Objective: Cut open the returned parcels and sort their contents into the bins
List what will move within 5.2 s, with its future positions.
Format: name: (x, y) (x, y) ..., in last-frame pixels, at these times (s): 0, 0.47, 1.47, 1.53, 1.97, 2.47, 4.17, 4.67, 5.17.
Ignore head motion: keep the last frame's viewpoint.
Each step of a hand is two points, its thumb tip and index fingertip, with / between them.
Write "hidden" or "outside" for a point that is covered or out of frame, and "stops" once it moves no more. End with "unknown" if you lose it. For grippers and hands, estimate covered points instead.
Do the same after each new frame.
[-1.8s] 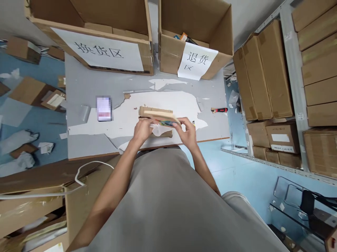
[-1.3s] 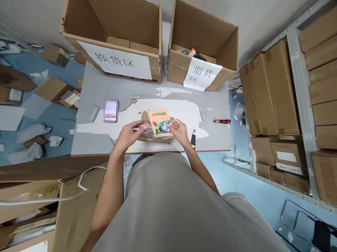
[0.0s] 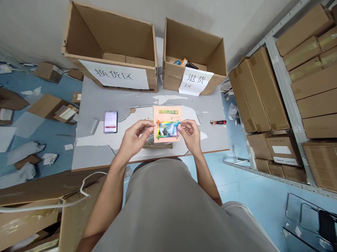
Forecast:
orange picture booklet: (167, 124) (167, 126) (176, 120) (175, 121) (177, 125) (192, 53) hidden hidden hidden
opened cardboard box with white packing paper: (157, 143) (157, 143) (157, 143) (157, 143) (157, 143) (157, 143) (184, 239) outside hidden
left hand: (156, 128)/(152, 127) (158, 126)/(155, 128) (185, 138)/(183, 126) (181, 134)/(176, 123) (171, 131)/(168, 126) (180, 74)/(169, 57) (200, 229)/(196, 224) outside (182, 180)/(181, 178)
right hand: (178, 126)/(179, 123) (176, 126)/(176, 131) (172, 129)/(170, 127) (175, 129)/(173, 126) (182, 131)/(181, 122) (194, 88)/(196, 78) outside/(177, 247) outside (193, 200)/(192, 198)

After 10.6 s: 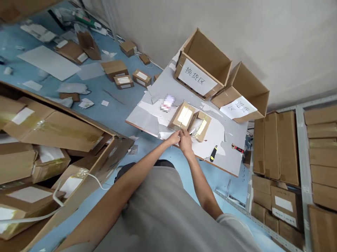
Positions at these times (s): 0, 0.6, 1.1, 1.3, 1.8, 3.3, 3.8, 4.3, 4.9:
medium cardboard parcel with two white labels: hidden outside outside outside (187, 93) (217, 136) stops
large taped cardboard parcel: hidden outside outside outside outside outside outside (3, 161) (282, 141)
right hand: (181, 137)/(178, 130) (31, 124)/(42, 112) unknown

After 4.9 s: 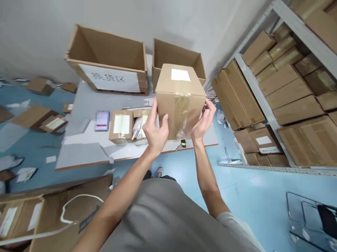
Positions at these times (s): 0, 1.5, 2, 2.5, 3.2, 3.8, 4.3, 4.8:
medium cardboard parcel with two white labels: (172, 124) (172, 124) (172, 124) (172, 124) (170, 123) (166, 103) (164, 98) (164, 98)
large taped cardboard parcel: (180, 100) (204, 108) (193, 111) (192, 114) (192, 114) (192, 114) (192, 115) (189, 96)
left hand: (172, 118)/(162, 102) (193, 118)/(189, 115) (162, 118)/(157, 118) (137, 140)/(126, 129) (165, 111)/(165, 103) (163, 92)/(162, 87) (186, 98)/(187, 98) (179, 86)/(181, 83)

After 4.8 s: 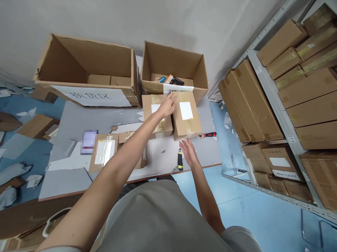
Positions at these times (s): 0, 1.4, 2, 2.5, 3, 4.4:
torn flat cardboard parcel: (132, 148) (130, 121) (134, 122) (123, 162) (132, 168) (137, 164)
large taped cardboard parcel: (186, 115) (178, 116) stops
left hand: (174, 103)/(177, 98) (123, 138)/(125, 136) (131, 145)/(134, 142) (116, 177)/(117, 180) (115, 169)/(115, 168) (112, 172)/(116, 169)
right hand: (185, 140)/(185, 136) (132, 127)/(137, 124) (133, 109)/(134, 106) (133, 143)/(135, 141) (150, 166)/(154, 164) (154, 163)/(157, 161)

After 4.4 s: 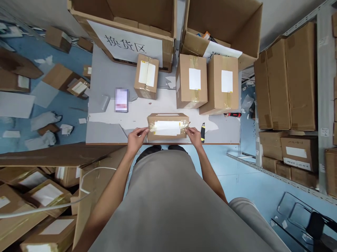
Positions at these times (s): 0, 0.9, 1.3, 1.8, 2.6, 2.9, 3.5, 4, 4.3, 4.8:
torn flat cardboard parcel: (167, 127) (166, 126) (163, 132) (164, 127) (173, 127) (172, 127) (148, 128) (154, 129) (168, 129) (170, 132)
left hand: (148, 130)/(148, 129) (149, 135)/(149, 131) (143, 128)/(145, 132) (144, 136)/(146, 134) (168, 138)/(168, 129) (160, 132)/(159, 126) (128, 128)/(128, 129) (138, 130)/(137, 129) (150, 126)/(149, 125) (159, 89)/(135, 73)
right hand: (184, 129)/(184, 128) (182, 133)/(181, 129) (182, 131)/(180, 132) (180, 137)/(180, 129) (192, 130)/(192, 131) (189, 129)/(190, 130) (145, 129)/(151, 129) (170, 126)/(171, 125) (185, 128)/(186, 129) (189, 120)/(189, 119)

